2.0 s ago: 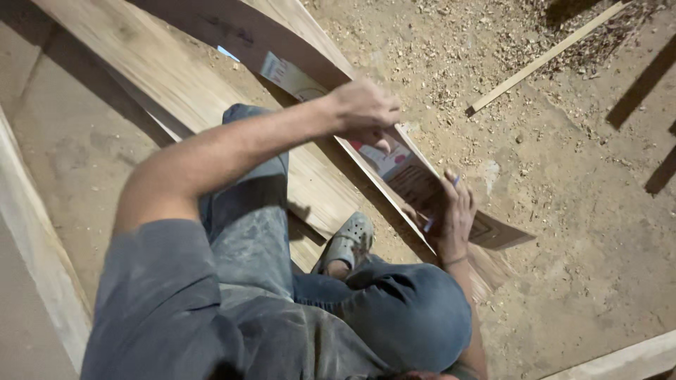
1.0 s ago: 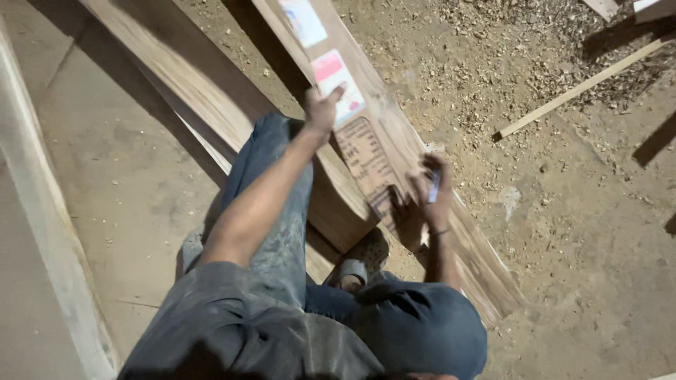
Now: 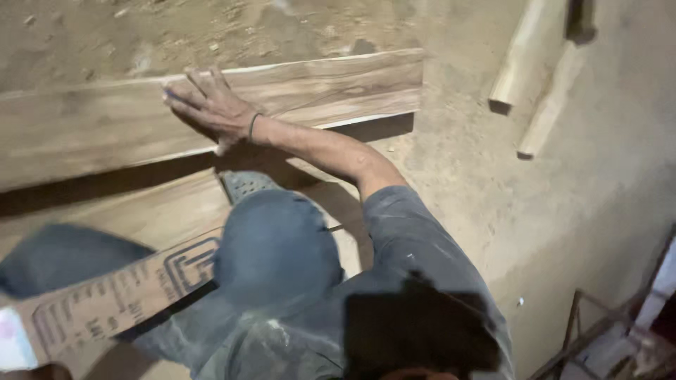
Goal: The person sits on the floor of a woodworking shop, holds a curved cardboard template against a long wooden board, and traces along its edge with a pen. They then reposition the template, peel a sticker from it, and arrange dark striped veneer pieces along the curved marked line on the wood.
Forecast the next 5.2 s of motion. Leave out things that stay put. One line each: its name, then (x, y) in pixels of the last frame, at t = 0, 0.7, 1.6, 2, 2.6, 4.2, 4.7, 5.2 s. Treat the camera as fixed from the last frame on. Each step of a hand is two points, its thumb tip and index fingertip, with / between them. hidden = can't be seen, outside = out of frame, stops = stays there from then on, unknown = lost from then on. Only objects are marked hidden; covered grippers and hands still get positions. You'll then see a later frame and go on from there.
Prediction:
curved striped template: (74, 317) (51, 228) (42, 187) (75, 156) (110, 155) (110, 146) hidden hidden
long wooden board: (137, 121) (250, 106) (203, 110) stops
blue pen: (175, 96) hidden (261, 126) (294, 101) (332, 127) (335, 100) (263, 65) hidden
left hand: (19, 330)/(27, 314) outside (55, 188)/(50, 182) (92, 149)/(8, 164) (102, 189)/(72, 152) (94, 165)/(76, 126) unknown
right hand: (222, 155)/(164, 94) (414, 101)/(422, 61) (259, 142)/(249, 130) (281, 120)/(282, 105) (309, 145)/(319, 118) (317, 128)/(320, 95) (232, 88)/(242, 51) (160, 116)/(157, 101)

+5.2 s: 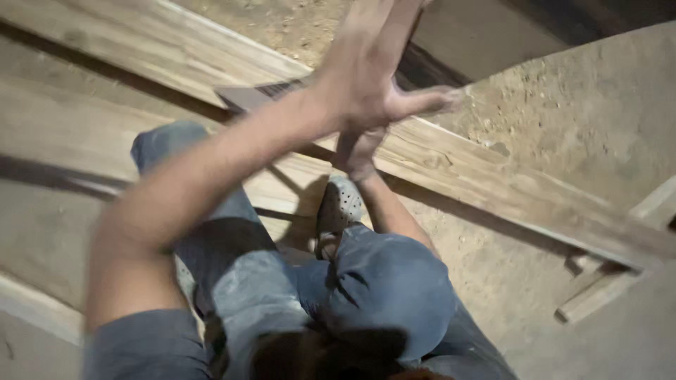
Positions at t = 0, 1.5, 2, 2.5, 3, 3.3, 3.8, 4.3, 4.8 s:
curved striped template: hidden (315, 124) (293, 111) (291, 108) (285, 108) (251, 97) (251, 89) (274, 92) (276, 93)
blue pen: hidden (483, 208) (465, 190) (461, 190) (468, 186) (472, 184) stops
right hand: (339, 114)/(344, 102) (441, 222)/(481, 198) (429, 210)/(461, 182) (428, 207)/(459, 182) (431, 207)/(459, 183) (436, 200)/(464, 176) (436, 196)/(466, 170) (435, 185)/(460, 153) (438, 191)/(462, 163)

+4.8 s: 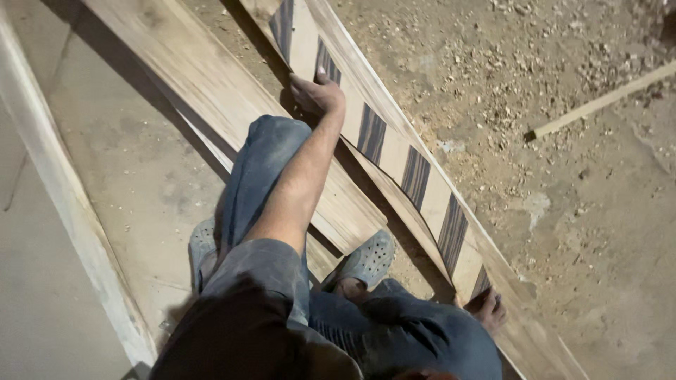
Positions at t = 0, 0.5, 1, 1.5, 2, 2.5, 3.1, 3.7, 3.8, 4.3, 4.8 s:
curved striped template: (380, 142) (360, 134) (380, 153) (381, 155) (381, 155) (379, 156) (360, 136) (367, 142) (367, 143) (379, 148) (378, 145)
blue pen: (493, 302) (490, 305) (487, 308) (480, 309) (483, 306) (483, 306) (492, 307) (494, 305) (493, 303) stops
left hand: (317, 62)/(282, 68) (323, 68)/(282, 66) (302, 76)/(287, 75) (304, 69)/(295, 64) (302, 74)/(287, 69) (310, 71)/(284, 70) (319, 79)/(292, 83) (316, 77)/(289, 78) (318, 76)/(289, 78) (328, 75)/(293, 83) (346, 84)/(293, 80)
right hand: (459, 294)/(494, 284) (453, 300)/(492, 293) (447, 306)/(488, 299) (445, 308)/(483, 301) (444, 308)/(485, 301) (446, 307)/(486, 299) (450, 304)/(488, 295) (453, 305)/(490, 295) (453, 305)/(491, 294) (456, 302)/(494, 291) (457, 302)/(495, 290)

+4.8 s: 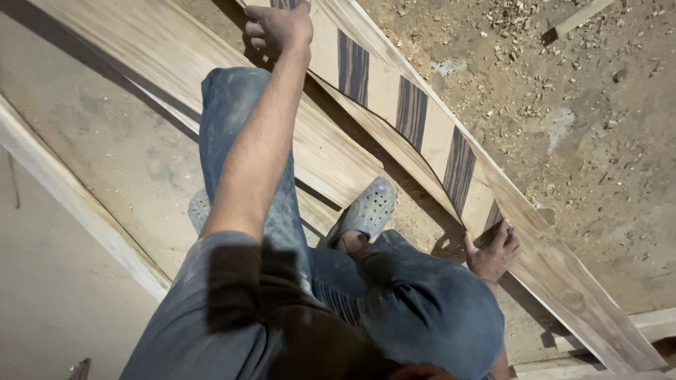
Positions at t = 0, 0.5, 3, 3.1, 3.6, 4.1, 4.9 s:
curved striped template: (361, 76) (362, 74) (360, 88) (359, 87) (354, 84) (348, 80) (342, 73)
blue pen: (510, 231) (510, 231) (497, 239) (496, 239) (494, 241) (497, 238) (501, 241)
left hand: (310, 3)/(244, 10) outside/(243, 6) (299, 4)/(286, 7) (309, 12)/(303, 18) (304, 22)/(291, 12) (304, 22)/outside (313, 17)/outside
right hand: (466, 235)/(506, 219) (467, 235)/(507, 220) (456, 241)/(498, 229) stops

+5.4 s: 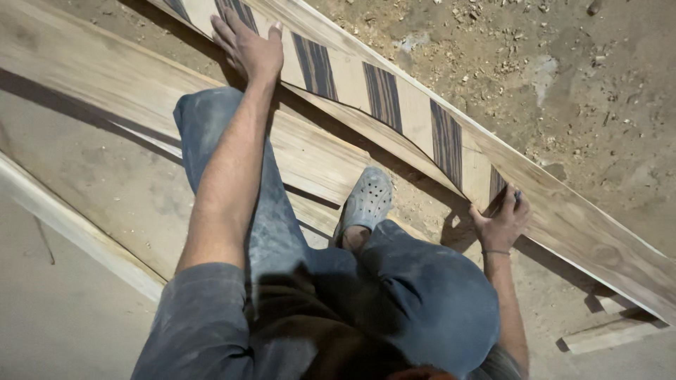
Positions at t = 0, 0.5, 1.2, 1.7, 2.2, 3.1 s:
curved striped template: (315, 65) (317, 64) (287, 49) (274, 19) (375, 41) (344, 84)
blue pen: (518, 196) (518, 195) (488, 181) (461, 170) (405, 165) (488, 219)
left hand: (279, 21)/outside (281, 17)/outside (344, 61)/(292, 99) (295, 25)/(298, 29) (392, 37)/outside (297, 89)/(335, 48)
right hand: (472, 209)/(510, 185) (473, 208)/(512, 183) (443, 203)/(483, 179) (411, 181)/(452, 163) (366, 173)/(395, 157) (454, 208)/(488, 206)

